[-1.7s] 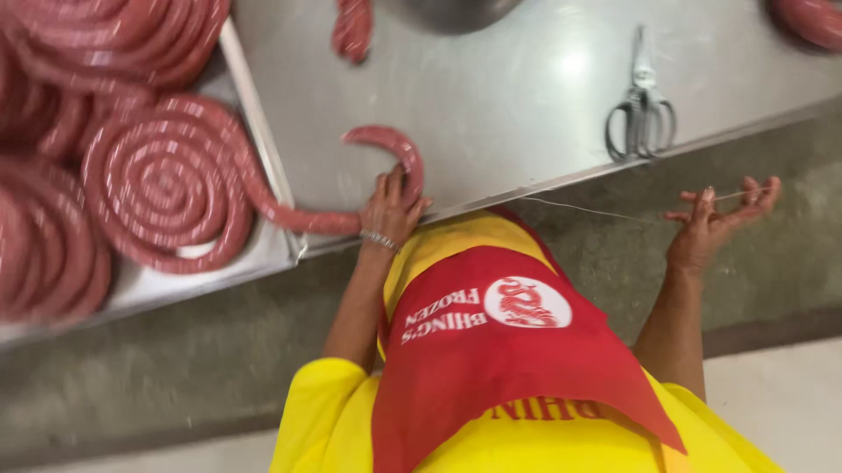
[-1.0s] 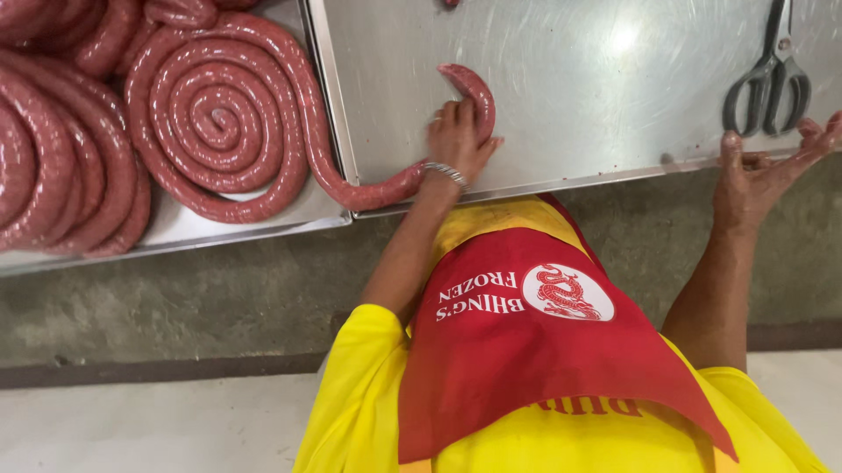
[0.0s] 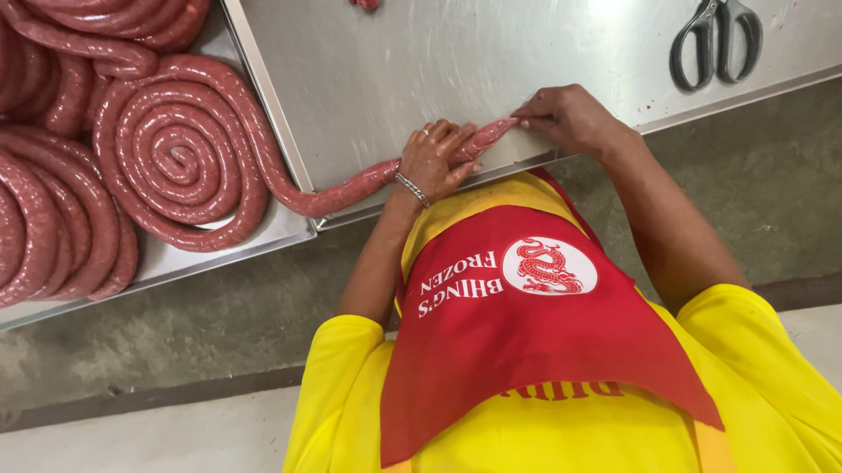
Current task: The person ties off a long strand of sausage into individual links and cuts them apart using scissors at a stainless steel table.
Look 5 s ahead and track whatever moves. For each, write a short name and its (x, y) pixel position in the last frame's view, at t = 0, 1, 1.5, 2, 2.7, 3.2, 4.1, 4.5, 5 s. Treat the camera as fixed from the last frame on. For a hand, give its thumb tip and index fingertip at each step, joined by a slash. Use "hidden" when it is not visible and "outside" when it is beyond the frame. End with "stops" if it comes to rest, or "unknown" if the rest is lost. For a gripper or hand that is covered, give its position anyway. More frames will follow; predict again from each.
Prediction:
long coiled sausage strand: (335, 198) (339, 206) (344, 208) (331, 222) (338, 223) (334, 221) (344, 196) (343, 208) (343, 205)
thin white string: hidden hidden hidden (652, 128) (722, 165) (662, 173) (503, 155) (514, 140) (596, 198)
left hand: (475, 167)/(475, 125) (527, 144)/(527, 145) (527, 119)/(531, 128) (506, 138)/(510, 145) (487, 114)/(494, 117) (466, 98)/(472, 102) (507, 120)/(510, 107) (495, 135)/(503, 118) (460, 105)/(468, 107)
right hand: (525, 126)/(514, 116) (535, 150)/(544, 137) (557, 116)/(554, 102) (660, 90)/(655, 100) (596, 159)/(625, 121) (768, 175)/(749, 187) (506, 181)/(501, 159) (535, 115)/(528, 125) (645, 216)/(640, 207)

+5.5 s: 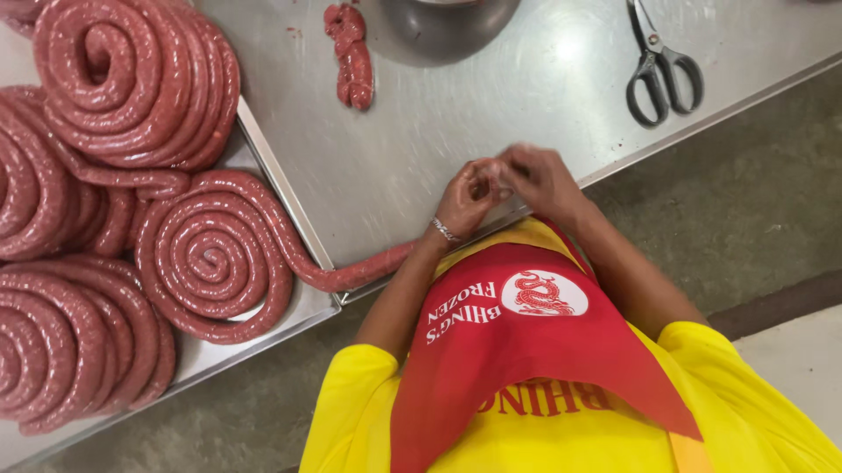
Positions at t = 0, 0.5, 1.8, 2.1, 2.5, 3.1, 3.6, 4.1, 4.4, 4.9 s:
long coiled sausage strand: (358, 273) (349, 267) (356, 246) (357, 250) (350, 261) (352, 266) (354, 271) (360, 271) (367, 262) (364, 260)
black-handled scissors: (657, 59) (657, 59) (657, 59) (657, 59) (657, 59) (657, 59) (657, 59) (657, 59) (657, 59) (675, 70)
thin white string: (500, 184) (491, 184) (516, 197) (505, 176) (565, 180) (588, 191) (496, 180) (583, 170) (632, 151) (504, 131)
left hand: (502, 189)/(494, 162) (473, 181)/(478, 170) (496, 189)/(490, 148) (478, 182)/(486, 180) (465, 174)/(471, 178) (483, 173)/(489, 173) (493, 186)/(496, 164) (464, 177)/(471, 183) (460, 164)/(470, 159) (446, 84)/(457, 81)
right hand: (497, 177)/(501, 174) (503, 181)/(510, 189) (508, 177)/(513, 192) (522, 168)/(514, 167) (553, 185)/(551, 184) (517, 235)/(522, 230) (495, 180)/(495, 173) (627, 170)/(645, 178) (700, 132)/(705, 131) (673, 109)/(701, 81)

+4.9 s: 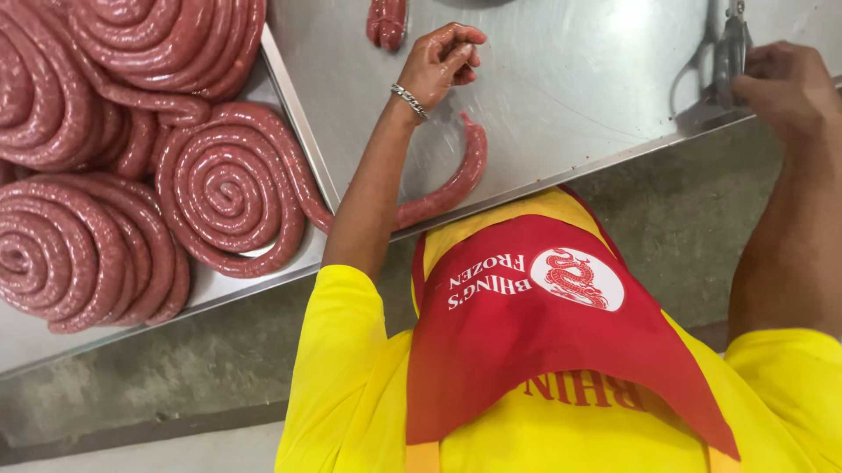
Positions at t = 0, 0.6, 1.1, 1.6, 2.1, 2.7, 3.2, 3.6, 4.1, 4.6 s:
long coiled sausage strand: (414, 212) (414, 212) (414, 212) (414, 212) (414, 212) (414, 212) (414, 212) (345, 220) (348, 220) (325, 165)
black-handled scissors: (732, 53) (517, 127) (696, 65) (759, 26) stops
thin white string: (526, 105) (526, 79) (555, 103) (550, 148) (514, 146) (526, 165) (551, 154) (717, 25) (718, 47) (718, 47)
left hand: (468, 46)/(481, 44) (481, 38)/(493, 34) (450, 63)/(459, 56) (533, 144)/(547, 132) (509, 135)/(513, 131) (521, 143)/(529, 142) (519, 178)/(524, 169) (437, 221)/(410, 189) (426, 206)/(420, 193) (424, 174)/(393, 153)
right hand: (719, 97)/(758, 68) (507, 172)/(547, 140) (680, 95)/(707, 79) (544, 142)/(537, 118) (516, 146)/(498, 149) (539, 168)/(537, 158) (591, 96)/(620, 39) (743, 12)/outside (436, 200)/(439, 179) (545, 86)/(544, 84)

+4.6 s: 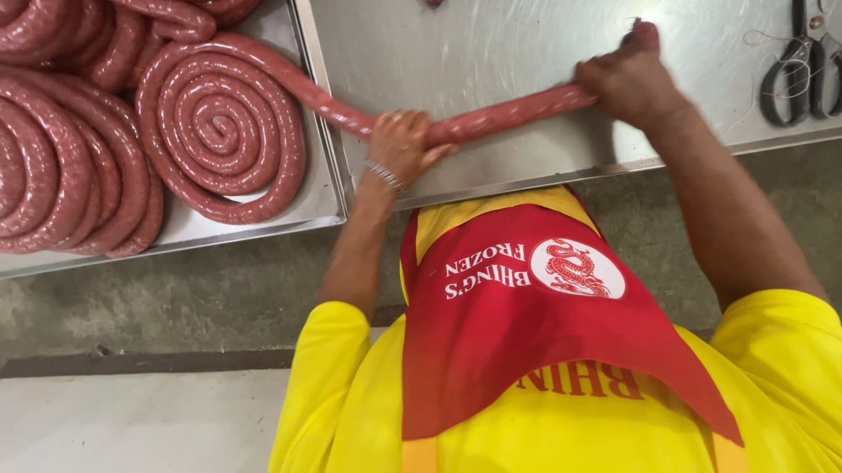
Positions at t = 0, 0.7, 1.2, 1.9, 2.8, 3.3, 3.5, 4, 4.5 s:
long coiled sausage strand: (362, 125) (297, 94) (340, 91) (455, 100) (419, 143) (432, 162) (421, 149) (442, 120) (427, 134)
thin white string: (787, 68) (787, 68) (787, 68) (787, 68) (815, 86) (743, 126) (779, 101) (758, 103) (741, 104)
left hand: (454, 154)/(425, 127) (308, 172)/(272, 180) (245, 169)/(213, 168) (549, 164)/(534, 118) (498, 193)/(469, 184) (513, 166)/(485, 128) (520, 145)/(495, 133) (535, 138)/(528, 126) (565, 125)/(548, 111)
right hand: (591, 85)/(591, 84) (487, 150)/(490, 117) (569, 146)/(566, 118) (560, 167)/(579, 140) (698, 79)/(725, 59) (718, 61)/(716, 64) outside/(827, 25) outside (694, 96)/(742, 72)

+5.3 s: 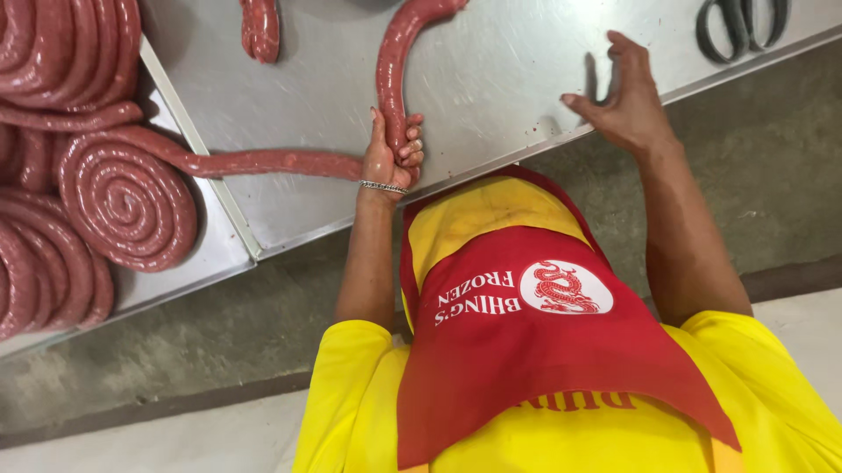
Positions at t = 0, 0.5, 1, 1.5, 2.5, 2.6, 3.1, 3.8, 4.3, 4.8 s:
long coiled sausage strand: (283, 162) (287, 161) (320, 173) (287, 175) (285, 184) (282, 185) (282, 183) (285, 203) (291, 190) (293, 190)
thin white string: (579, 66) (554, 87) (529, 108) (572, 125) (495, 129) (491, 130) (527, 132) (585, 101) (636, 121) (615, 126)
left hand: (372, 105)/(414, 115) (407, 105)/(427, 113) (434, 87)/(462, 98) (350, 39)/(375, 49) (358, 112)/(406, 109) (357, 114)/(403, 109) (371, 101)/(408, 105) (389, 94)/(421, 106) (419, 89)/(438, 91) (421, 86)/(436, 100)
right hand: (573, 95)/(620, 29) (473, 54)/(458, 8) (492, 172)/(493, 130) (390, 175)/(379, 160) (425, 177)/(449, 172) (418, 170)/(438, 170) (425, 129)/(414, 107) (615, 96)/(606, 109) (717, 91)/(709, 106) (639, 153)/(647, 139)

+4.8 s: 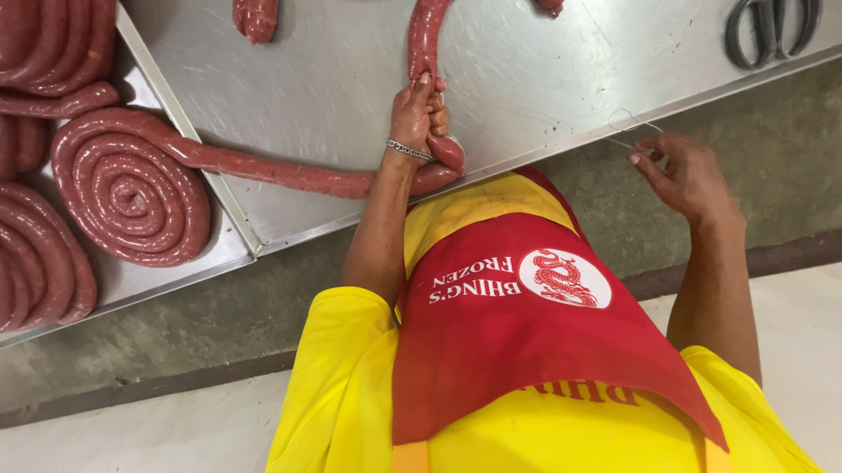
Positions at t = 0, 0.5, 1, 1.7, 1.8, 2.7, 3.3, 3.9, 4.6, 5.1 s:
long coiled sausage strand: (283, 172) (267, 165) (278, 163) (277, 169) (273, 167) (285, 169) (286, 163) (287, 177) (279, 184) (290, 160)
thin white string: (618, 131) (609, 159) (558, 141) (544, 114) (649, 100) (542, 113) (711, 111) (697, 171) (678, 112) (769, 167)
left hand: (425, 74)/(438, 90) (427, 75)/(425, 88) (457, 86)/(468, 98) (462, 88)/(468, 96) (461, 87)/(466, 95) (460, 90)/(469, 106) (459, 86)/(467, 91) (465, 89)/(472, 105) (448, 76)/(478, 105) (489, 95)/(494, 83)
right hand: (634, 160)/(642, 147) (649, 201)/(666, 210) (668, 165)/(669, 157) (584, 131)/(573, 124) (681, 141)/(667, 141) (585, 56)/(610, 21) (777, 143)/(745, 153) (729, 170)/(723, 174) (514, 139)/(462, 115) (709, 215)/(704, 215)

